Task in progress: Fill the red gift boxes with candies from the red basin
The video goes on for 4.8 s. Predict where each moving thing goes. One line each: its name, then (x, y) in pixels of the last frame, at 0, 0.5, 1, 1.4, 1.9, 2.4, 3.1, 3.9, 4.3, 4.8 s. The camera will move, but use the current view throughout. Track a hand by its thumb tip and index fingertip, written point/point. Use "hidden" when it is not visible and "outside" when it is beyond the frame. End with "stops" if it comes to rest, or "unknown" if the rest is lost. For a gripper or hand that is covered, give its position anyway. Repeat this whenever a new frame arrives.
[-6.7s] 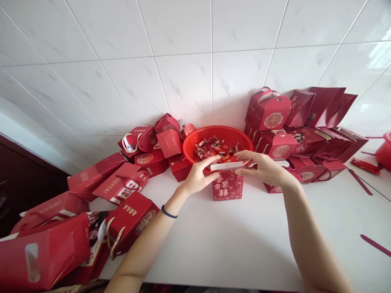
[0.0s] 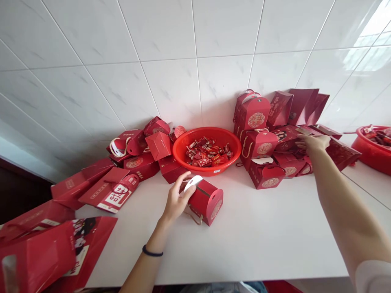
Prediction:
red gift box with rope handles: (204, 202) (204, 201) (205, 201) (205, 201) (205, 201) (205, 201) (205, 201) (208, 200) (209, 205) (202, 211)
red gift bag with couple picture: (290, 135) (291, 135) (294, 132) (297, 129) (323, 111) (299, 116) (297, 117) stops
left hand: (194, 185)/(191, 173) (195, 186)/(192, 176) (195, 187)/(194, 177) (195, 187)/(195, 178) (195, 187)/(196, 179) (196, 188)/(198, 180) (196, 187)/(199, 180) (205, 187)/(192, 167) (203, 189)/(202, 165) (191, 190)/(193, 193)

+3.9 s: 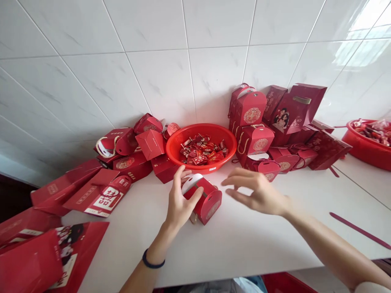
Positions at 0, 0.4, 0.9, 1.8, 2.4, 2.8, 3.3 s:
red gift box with rope handles: (204, 200) (205, 205) (197, 212) (210, 203) stops
small red gift box with ribbon handle: (283, 160) (283, 160) (283, 160) (283, 160) (283, 160) (283, 160) (287, 168)
left hand: (200, 186)/(186, 166) (199, 188)/(196, 163) (185, 191)/(187, 193) (183, 200)/(195, 189) (185, 199)/(196, 191) stops
right hand: (229, 191)/(224, 191) (205, 207)/(202, 204) (197, 207)/(202, 210) (278, 169)/(279, 166) (283, 163)/(290, 157) (288, 151)/(290, 148) (273, 155)/(278, 156)

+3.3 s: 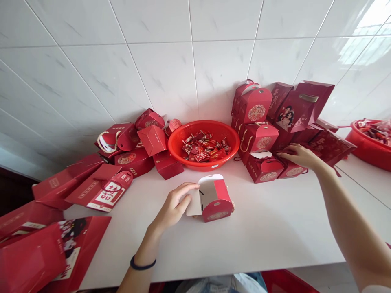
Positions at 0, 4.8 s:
red floral gift bag: (332, 148) (289, 81)
left hand: (189, 194)/(200, 187) (198, 193)/(202, 188)
right hand: (277, 153)/(281, 155) (308, 65)/(303, 67)

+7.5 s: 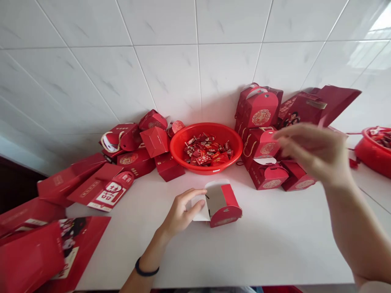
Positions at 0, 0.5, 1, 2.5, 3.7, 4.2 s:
red gift box with rope handles: (222, 205) (215, 206) (213, 202) stops
left hand: (203, 200)/(207, 193) (194, 201)/(203, 186) (195, 201)/(203, 183) (215, 136)/(222, 131) (217, 124)/(219, 124) (214, 143)/(219, 143)
right hand: (278, 139)/(272, 138) (229, 212)/(225, 195) (220, 208)/(220, 202) (216, 133)/(217, 133) (226, 126)/(225, 127) (227, 126)/(226, 127)

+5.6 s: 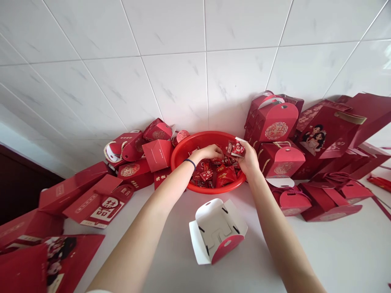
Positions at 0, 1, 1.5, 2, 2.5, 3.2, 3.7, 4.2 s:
red gift box with rope handles: (218, 231) (218, 231) (218, 231) (221, 237) (220, 230) (219, 223) (215, 227) (215, 230)
handful of red and white wrapped candies: (236, 149) (236, 150) (245, 145) (253, 182) (215, 218) (210, 232) (210, 232) hidden
left hand: (222, 159)/(224, 160) (222, 165)/(223, 163) (222, 149)/(227, 150) (227, 218)/(239, 203) unknown
right hand: (239, 141)/(236, 139) (239, 141)/(237, 139) (246, 135)/(243, 136) (257, 168)/(254, 169) (206, 219)/(212, 218) (216, 198)/(211, 193) (227, 267)/(221, 245) (228, 242)/(235, 240)

